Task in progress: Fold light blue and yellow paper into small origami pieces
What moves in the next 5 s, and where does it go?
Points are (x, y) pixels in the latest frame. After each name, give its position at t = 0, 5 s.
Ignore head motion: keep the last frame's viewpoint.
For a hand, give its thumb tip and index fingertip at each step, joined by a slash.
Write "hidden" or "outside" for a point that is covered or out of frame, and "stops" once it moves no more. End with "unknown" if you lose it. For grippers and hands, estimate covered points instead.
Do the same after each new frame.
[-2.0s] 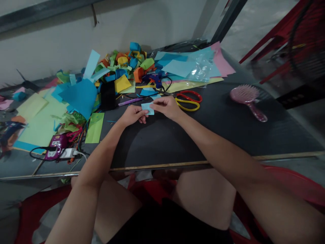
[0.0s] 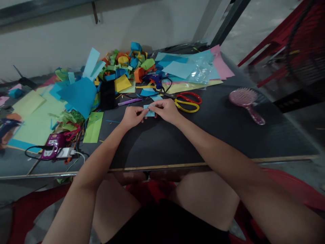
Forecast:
left hand: (149, 109)/(145, 119) (143, 101)/(143, 105)
right hand: (147, 107)/(147, 109) (147, 94)/(139, 84)

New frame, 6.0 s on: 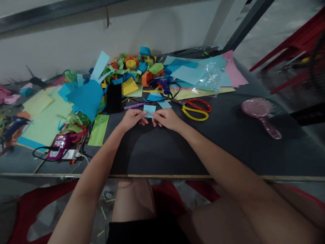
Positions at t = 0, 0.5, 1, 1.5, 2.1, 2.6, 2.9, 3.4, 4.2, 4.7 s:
left hand: (150, 111)/(146, 120) (151, 112)/(146, 120) (154, 114)/(150, 123) (153, 116)/(148, 123) (149, 110)/(142, 119) (153, 116)/(148, 101) (152, 116)/(149, 105) (149, 115)/(151, 105) (149, 111)/(146, 116) (144, 108)/(140, 115)
right hand: (150, 114)/(154, 123) (150, 115)/(154, 121) (148, 117)/(153, 122) (148, 118)/(151, 122) (152, 108)/(155, 119) (151, 108)/(154, 121) (149, 110)/(154, 122) (148, 111)/(155, 122) (150, 109)/(157, 123) (147, 115)/(148, 121)

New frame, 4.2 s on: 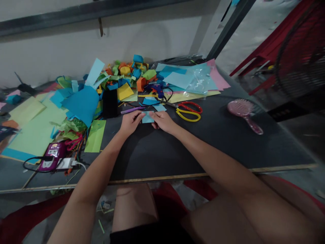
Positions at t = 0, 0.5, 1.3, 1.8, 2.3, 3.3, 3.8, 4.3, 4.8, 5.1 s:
light blue origami paper: (148, 118) (144, 114) (147, 118) (146, 117) (147, 118) (146, 109) (144, 118) (145, 121) (147, 118) (146, 114)
left hand: (146, 114)/(143, 119) (141, 111)/(138, 118) (147, 117)/(143, 124) (145, 115)/(142, 121) (147, 117)/(142, 125) (145, 113)/(143, 118) (145, 115)/(144, 116) (145, 113)/(146, 113) (145, 112)/(145, 111) (144, 112)/(143, 108)
right hand: (147, 112)/(154, 126) (144, 119)/(145, 124) (146, 116)/(148, 118) (148, 113)/(148, 114) (148, 115)/(146, 112) (147, 112)/(152, 116) (145, 119)/(151, 122) (148, 120)/(147, 121) (144, 124)/(147, 125) (145, 116)/(149, 124)

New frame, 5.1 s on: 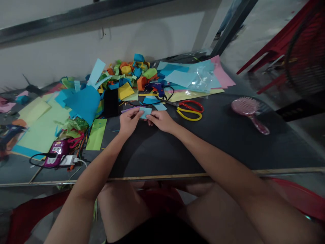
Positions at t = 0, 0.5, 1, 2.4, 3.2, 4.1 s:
light blue origami paper: (145, 113) (145, 110) (145, 109) (147, 106) (145, 107) (146, 113)
left hand: (143, 111)/(143, 108) (147, 118)/(141, 103) (147, 116)/(140, 105) (141, 111)/(138, 106) (138, 115)/(141, 118) (141, 109)/(138, 109)
right hand: (145, 116)/(149, 123) (146, 113)/(150, 121) (149, 111)/(148, 118) (153, 107)/(155, 108) (153, 103)/(157, 109) (150, 109)/(149, 109)

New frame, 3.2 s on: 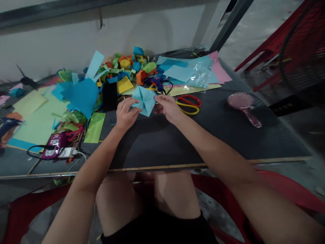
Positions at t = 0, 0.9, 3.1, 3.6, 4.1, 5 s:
light blue origami paper: (144, 101) (144, 106) (144, 108) (144, 109) (146, 110) (146, 112)
left hand: (137, 109)/(140, 111) (139, 103)/(137, 103) (137, 107)/(137, 101) (137, 108)/(138, 101) (138, 109)/(140, 102) (137, 106)/(142, 103)
right hand: (152, 96)/(156, 102) (148, 102)/(147, 103) unknown

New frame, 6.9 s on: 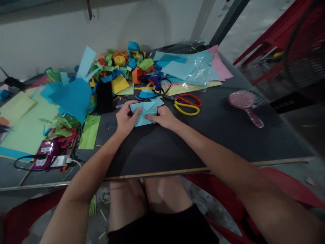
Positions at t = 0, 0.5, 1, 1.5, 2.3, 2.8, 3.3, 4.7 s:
light blue origami paper: (144, 113) (144, 113) (145, 113) (146, 112) stops
left hand: (140, 108)/(137, 103) (140, 108)/(138, 103) (138, 107)/(139, 107) (142, 109)/(141, 102) (142, 109)/(141, 106) (144, 110)/(140, 106) (144, 110)/(140, 110) (141, 109)/(140, 99)
right hand: (144, 117)/(145, 116) (144, 117)/(146, 118) (143, 119)/(145, 117) (146, 115)/(148, 118) (156, 108)/(166, 119) (155, 107)/(161, 121) (154, 108)/(155, 122) (152, 111)/(157, 123)

